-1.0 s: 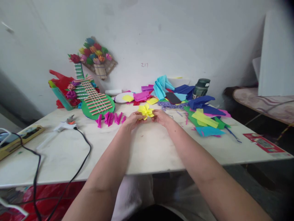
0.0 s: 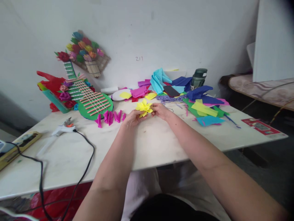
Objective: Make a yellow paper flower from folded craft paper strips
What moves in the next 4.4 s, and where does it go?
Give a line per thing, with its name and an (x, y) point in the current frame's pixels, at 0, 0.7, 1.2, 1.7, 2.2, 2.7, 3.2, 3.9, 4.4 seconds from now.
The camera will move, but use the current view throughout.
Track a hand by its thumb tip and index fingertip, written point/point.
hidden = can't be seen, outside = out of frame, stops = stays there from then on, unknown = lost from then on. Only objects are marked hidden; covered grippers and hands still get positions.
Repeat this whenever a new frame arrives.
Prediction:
left hand: (145, 112)/(146, 108) (146, 113)/(145, 109) (146, 115)/(147, 111) (147, 116)/(147, 112) (145, 113)/(145, 108) (144, 111)/(143, 106) (138, 104)/(139, 102) (131, 104)/(146, 102) (145, 106)/(146, 104)

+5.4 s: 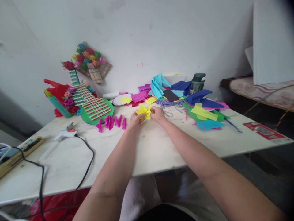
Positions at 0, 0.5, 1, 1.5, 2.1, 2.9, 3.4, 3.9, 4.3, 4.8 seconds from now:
yellow paper flower: (144, 112) (144, 111) (144, 111) (144, 112) (143, 114) (142, 111) (136, 112) (139, 114) (141, 116) (146, 107)
left hand: (146, 114)/(144, 109) (147, 115)/(143, 109) (147, 115)/(144, 110) (146, 115)/(145, 111) (141, 111)/(144, 109) (137, 108)/(142, 106) (132, 111)/(138, 106) (136, 110)/(143, 106) (137, 110)/(146, 108) (130, 110)/(145, 110)
right hand: (152, 113)/(149, 112) (151, 112)/(149, 112) (150, 113)/(148, 113) (150, 113)/(148, 110) (149, 112)/(149, 110) (149, 112)/(150, 113) (148, 110)/(148, 111) (150, 107)/(150, 110) (149, 114)/(148, 117) (150, 112)/(150, 112)

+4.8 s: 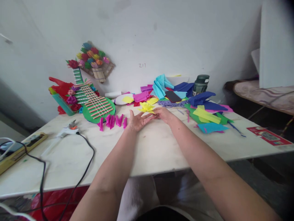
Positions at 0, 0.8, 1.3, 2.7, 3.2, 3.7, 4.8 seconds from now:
yellow paper flower: (147, 107) (146, 107) (146, 110) (140, 110) (139, 110) (141, 111) hidden
left hand: (131, 109)/(147, 110) (134, 107)/(141, 108) (141, 112)/(142, 110) (138, 113)/(139, 110) stops
right hand: (152, 112)/(151, 113) (152, 110)/(150, 110) (151, 112)/(149, 111) (177, 108)/(177, 109) unknown

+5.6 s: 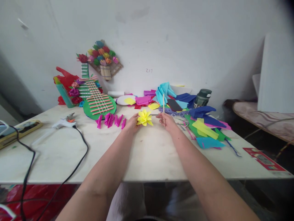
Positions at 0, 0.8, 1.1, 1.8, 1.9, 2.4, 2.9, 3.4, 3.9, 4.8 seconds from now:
yellow paper flower: (145, 118) (150, 117) (151, 115) (149, 118) (149, 119) (147, 118) (149, 116) (149, 118) (149, 117) (149, 121)
thin wooden stick: (164, 110) (160, 108) (162, 109) (158, 107) (158, 108) (155, 107) (159, 109) (157, 108) (155, 106) (153, 107)
left hand: (142, 117)/(143, 112) (140, 110)/(144, 110) (144, 113)/(144, 109) (148, 119)/(145, 117) (148, 120)/(145, 117) (146, 117)/(144, 112) (143, 118)/(144, 114) (144, 120)/(145, 116) (145, 119)/(146, 115) (145, 120)/(146, 118)
right hand: (161, 113)/(159, 114) (154, 118)/(155, 117) (155, 118)/(155, 117) (153, 118)/(154, 118) (153, 118)/(155, 118) (151, 118)/(153, 119) (153, 119)/(155, 118) (153, 120)/(153, 118) stops

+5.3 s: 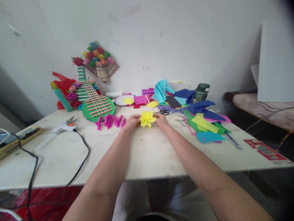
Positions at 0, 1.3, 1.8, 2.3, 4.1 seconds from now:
yellow paper flower: (147, 119) (131, 113) (125, 109) (121, 108) hidden
green paper lute with pink frets: (95, 103) (95, 103) hidden hidden (145, 112)
thin wooden stick: (151, 106) hidden hidden (155, 124) hidden
left hand: (144, 120)/(144, 118) (125, 112)/(125, 112) unknown
right hand: (152, 118)/(151, 117) (136, 114)/(134, 111) (129, 110)/(128, 109) (122, 110)/(123, 108) unknown

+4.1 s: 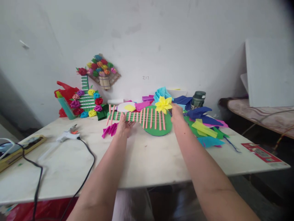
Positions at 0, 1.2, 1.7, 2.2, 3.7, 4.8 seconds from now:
yellow paper flower: hidden (121, 112) (120, 113) hidden (130, 111) (130, 112)
green paper lute with pink frets: (147, 118) (161, 124) (161, 124) (160, 123) (168, 124) (169, 124)
left hand: (124, 114)/(127, 113) (137, 119)/(132, 114) (137, 119)/(135, 115) (138, 119)/(136, 116) (128, 119)/(126, 115) (131, 120)/(127, 114)

